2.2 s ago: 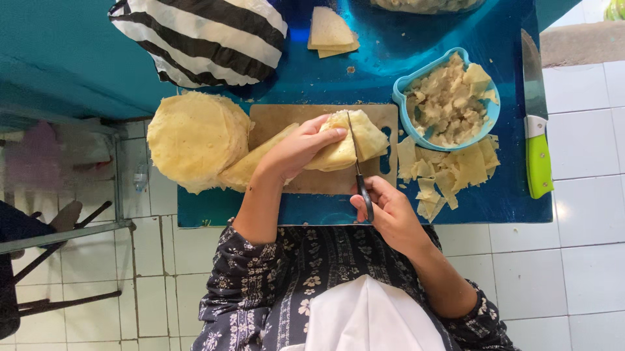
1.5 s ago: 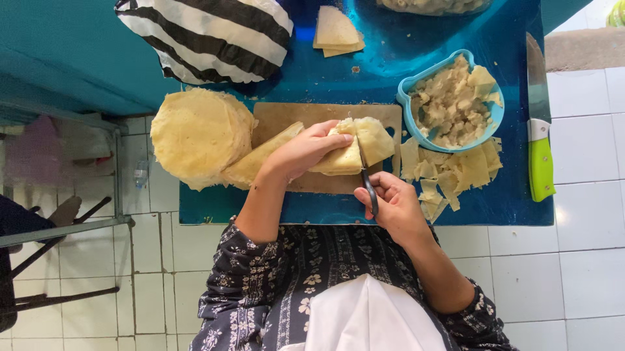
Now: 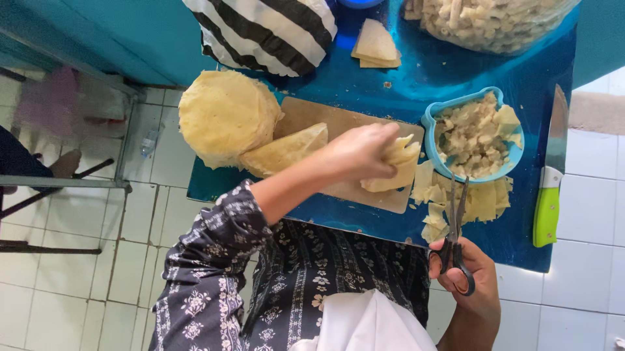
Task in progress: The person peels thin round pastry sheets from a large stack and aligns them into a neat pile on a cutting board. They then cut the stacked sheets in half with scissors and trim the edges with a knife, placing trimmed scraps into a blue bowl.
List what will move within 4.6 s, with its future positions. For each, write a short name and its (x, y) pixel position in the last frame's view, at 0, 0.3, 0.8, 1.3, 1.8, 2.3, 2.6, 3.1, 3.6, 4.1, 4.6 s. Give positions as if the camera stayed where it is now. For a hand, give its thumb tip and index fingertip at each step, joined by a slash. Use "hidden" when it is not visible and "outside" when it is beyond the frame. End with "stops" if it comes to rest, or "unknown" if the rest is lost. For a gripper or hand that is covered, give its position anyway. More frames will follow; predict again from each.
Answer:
black-handled scissors: (454, 239) (449, 237) (455, 247) (424, 246) (436, 233) (341, 223) (413, 195) (415, 169) (416, 181) stops
green-handled knife: (552, 169) (552, 169) (552, 169) (552, 169) (552, 169) (552, 169) (552, 169) (552, 169) (564, 158) (547, 225) (355, 182)
half-round stack of pastry sheets: (393, 164) (388, 62) (368, 55) stops
half-round stack of pastry sheets: (285, 152) (285, 152) (285, 152) (299, 164) (362, 136) (347, 147) (342, 158) (350, 152) stops
left hand: (395, 172)/(391, 142) (391, 63)/(382, 35) (301, 145)/(292, 125) (296, 152)/(295, 138) (355, 124)/(351, 102) (326, 136)/(308, 117) (322, 175)/(307, 134) (348, 171)/(356, 137) (306, 161)/(310, 144) (321, 170)/(323, 161) (320, 172)/(323, 160)
right hand: (457, 276)/(436, 244) (454, 271)/(437, 242) (459, 279)/(441, 248) (425, 277)/(411, 248) (420, 253)/(420, 229) (334, 243)/(328, 231) (398, 215)/(429, 199) (418, 194)/(430, 189) (533, 186)/(554, 171) (559, 198)/(580, 186) (357, 190)/(371, 178)

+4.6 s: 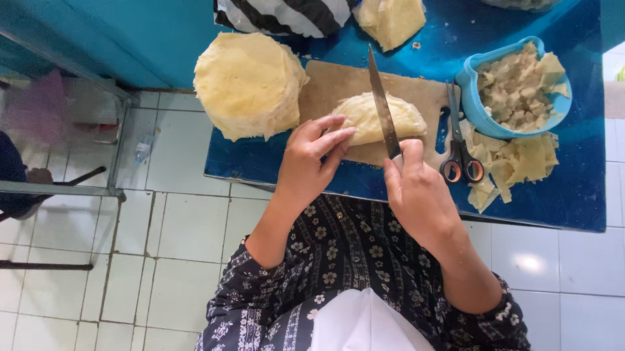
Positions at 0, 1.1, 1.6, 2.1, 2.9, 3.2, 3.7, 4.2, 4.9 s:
black-handled scissors: (457, 142) (457, 142) (457, 142) (457, 142) (457, 142) (457, 142) (452, 146) (461, 203) (387, 189)
green-handled knife: (392, 146) (382, 149) (376, 149) (376, 143) (596, 162) (573, 157) stops
half-round stack of pastry sheets: (378, 118) (377, 127) (377, 127) (377, 119) (371, 130) (371, 131) (373, 134) (365, 130) (360, 132)
left hand: (347, 144)/(351, 130) (403, 49)/(402, 6) (400, 50)/(398, 5) (366, 135)/(367, 95) (351, 138)/(330, 122) (353, 135)/(337, 120) (362, 142)/(350, 132) (351, 131)/(354, 122) (348, 134)/(352, 121)
right hand: (388, 161)/(401, 147) (379, 169)/(395, 166) (373, 177)/(389, 175) (378, 169)/(388, 165) (558, 184)/(593, 173) (554, 171)/(577, 162) (438, 188)/(458, 170) (463, 232)/(451, 207) (382, 230)/(373, 210)

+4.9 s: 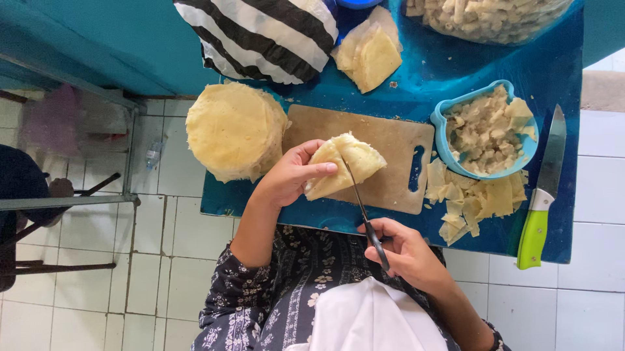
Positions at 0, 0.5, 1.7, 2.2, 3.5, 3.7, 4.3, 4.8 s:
black-handled scissors: (366, 222) (365, 213) (361, 215) (356, 209) (357, 217) (416, 232) (470, 224) (475, 225)
half-round stack of pastry sheets: (344, 164) (346, 170) (349, 180) (350, 182) (341, 185) (354, 185) (374, 180) (439, 33)
left hand: (332, 166)/(337, 151) (335, 172)/(341, 158) (340, 164)/(342, 169) (340, 168)/(340, 173) (317, 171)/(325, 173) (335, 194)/(350, 158) (380, 199)/(366, 169) (442, 40)/(429, 26)
right hand: (366, 253)/(360, 231) (370, 250)/(358, 230) (358, 240)/(359, 228) (354, 234)/(355, 226) (355, 249)/(356, 232) (410, 270)/(402, 242) (457, 263)/(448, 236) (461, 255)/(456, 232)

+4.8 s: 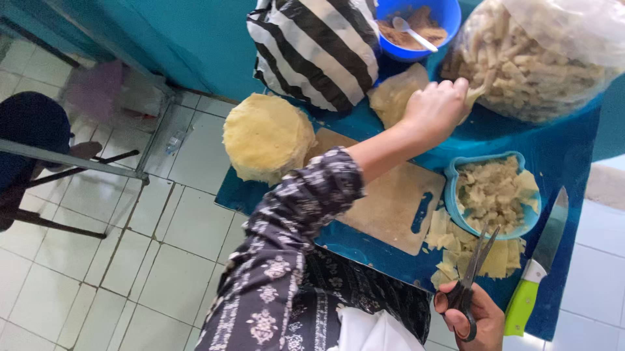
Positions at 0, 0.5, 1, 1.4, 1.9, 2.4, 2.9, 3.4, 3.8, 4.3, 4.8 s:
black-handled scissors: (467, 283) (452, 247) (429, 247) (446, 251) (475, 271) (567, 298) (578, 189) (558, 168) stops
green-handled knife: (538, 262) (538, 262) (538, 262) (538, 262) (538, 262) (538, 262) (538, 262) (538, 262) (538, 261) (574, 306) (568, 318)
half-round stack of pastry sheets: (467, 98) (443, 102) stops
thin round stack of pastry sheets: hidden (266, 129) (269, 133) (246, 115) (261, 92) (366, 171) (366, 179) (369, 182) (369, 182) (369, 180) (376, 184)
left hand: (468, 105)/(459, 90) (314, 160)/(303, 126) (281, 147)/(275, 135) (220, 105)/(231, 107) (238, 99)/(238, 101) (366, 213)/(373, 197) (373, 219)/(380, 203) (347, 157)/(336, 139) (362, 165)/(349, 150) (363, 161)/(355, 142) (374, 163)/(375, 141)
right hand: (448, 310)/(447, 286) (440, 276)/(464, 264) (429, 278)/(451, 265) (442, 282)/(469, 268) (463, 301)/(492, 283) (536, 311)/(569, 316) (548, 180)/(585, 183) (551, 181)/(564, 194) (519, 282)/(557, 281) (559, 326)/(587, 320) (556, 330)/(573, 318)

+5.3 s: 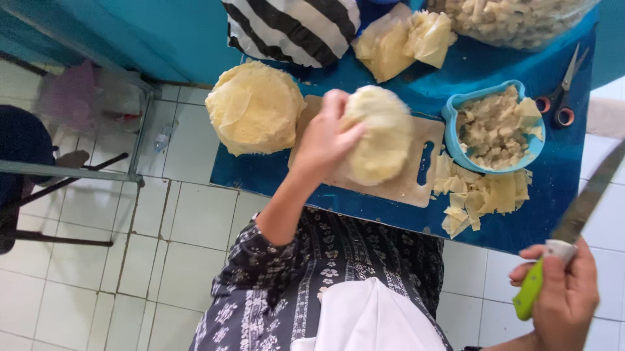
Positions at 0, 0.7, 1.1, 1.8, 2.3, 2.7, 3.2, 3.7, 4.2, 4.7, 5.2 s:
green-handled knife: (563, 241) (365, 170) (363, 165) (363, 149) (364, 158) (369, 168) (371, 169) (378, 196) (377, 197) (535, 218) (556, 214)
thin round stack of pastry sheets: (374, 135) (359, 144) (361, 146) (361, 146) (361, 146) (361, 146) (359, 134) (360, 137) (360, 135) (356, 138) (351, 141)
left hand: (363, 122)/(349, 99) (320, 141)/(306, 119) (339, 142)/(338, 118) (378, 56)/(371, 29) (384, 71)/(375, 40) (381, 65)/(370, 27) (366, 169)/(353, 133) (365, 164)/(354, 129) (366, 165)/(353, 129) (363, 163)/(351, 126) (334, 144)/(308, 131)
right hand: (552, 258)/(560, 234) (367, 197)/(375, 151) (366, 193)/(372, 150) (375, 195)/(374, 148) (373, 209)/(374, 161) (375, 200)/(376, 152) (373, 188)/(381, 142) (380, 216)/(389, 172) (377, 215)/(386, 171) (511, 229)/(556, 208) (556, 130)/(558, 134)

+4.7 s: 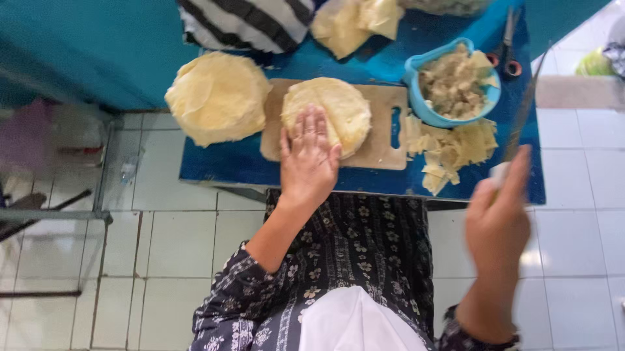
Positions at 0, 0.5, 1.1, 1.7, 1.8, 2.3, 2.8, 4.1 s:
black-handled scissors: (507, 45) (507, 45) (501, 54) (558, 88) (505, 179) (371, 182) (355, 173) (351, 171)
green-handled knife: (507, 162) (524, 154) stops
left hand: (337, 145)/(320, 111) (306, 132)/(279, 124) (310, 140)/(281, 135) (319, 133)/(280, 109) (314, 146)/(269, 124) (313, 144)/(266, 123) (319, 148)/(270, 121) (333, 147)/(278, 105)
right hand: (488, 182)/(524, 153) (508, 88)/(510, 93) (481, 76)/(498, 77) (549, 131)/(534, 109) (497, 210)/(468, 184) (377, 207)/(355, 212) (361, 199)/(348, 199) (357, 200)/(350, 201)

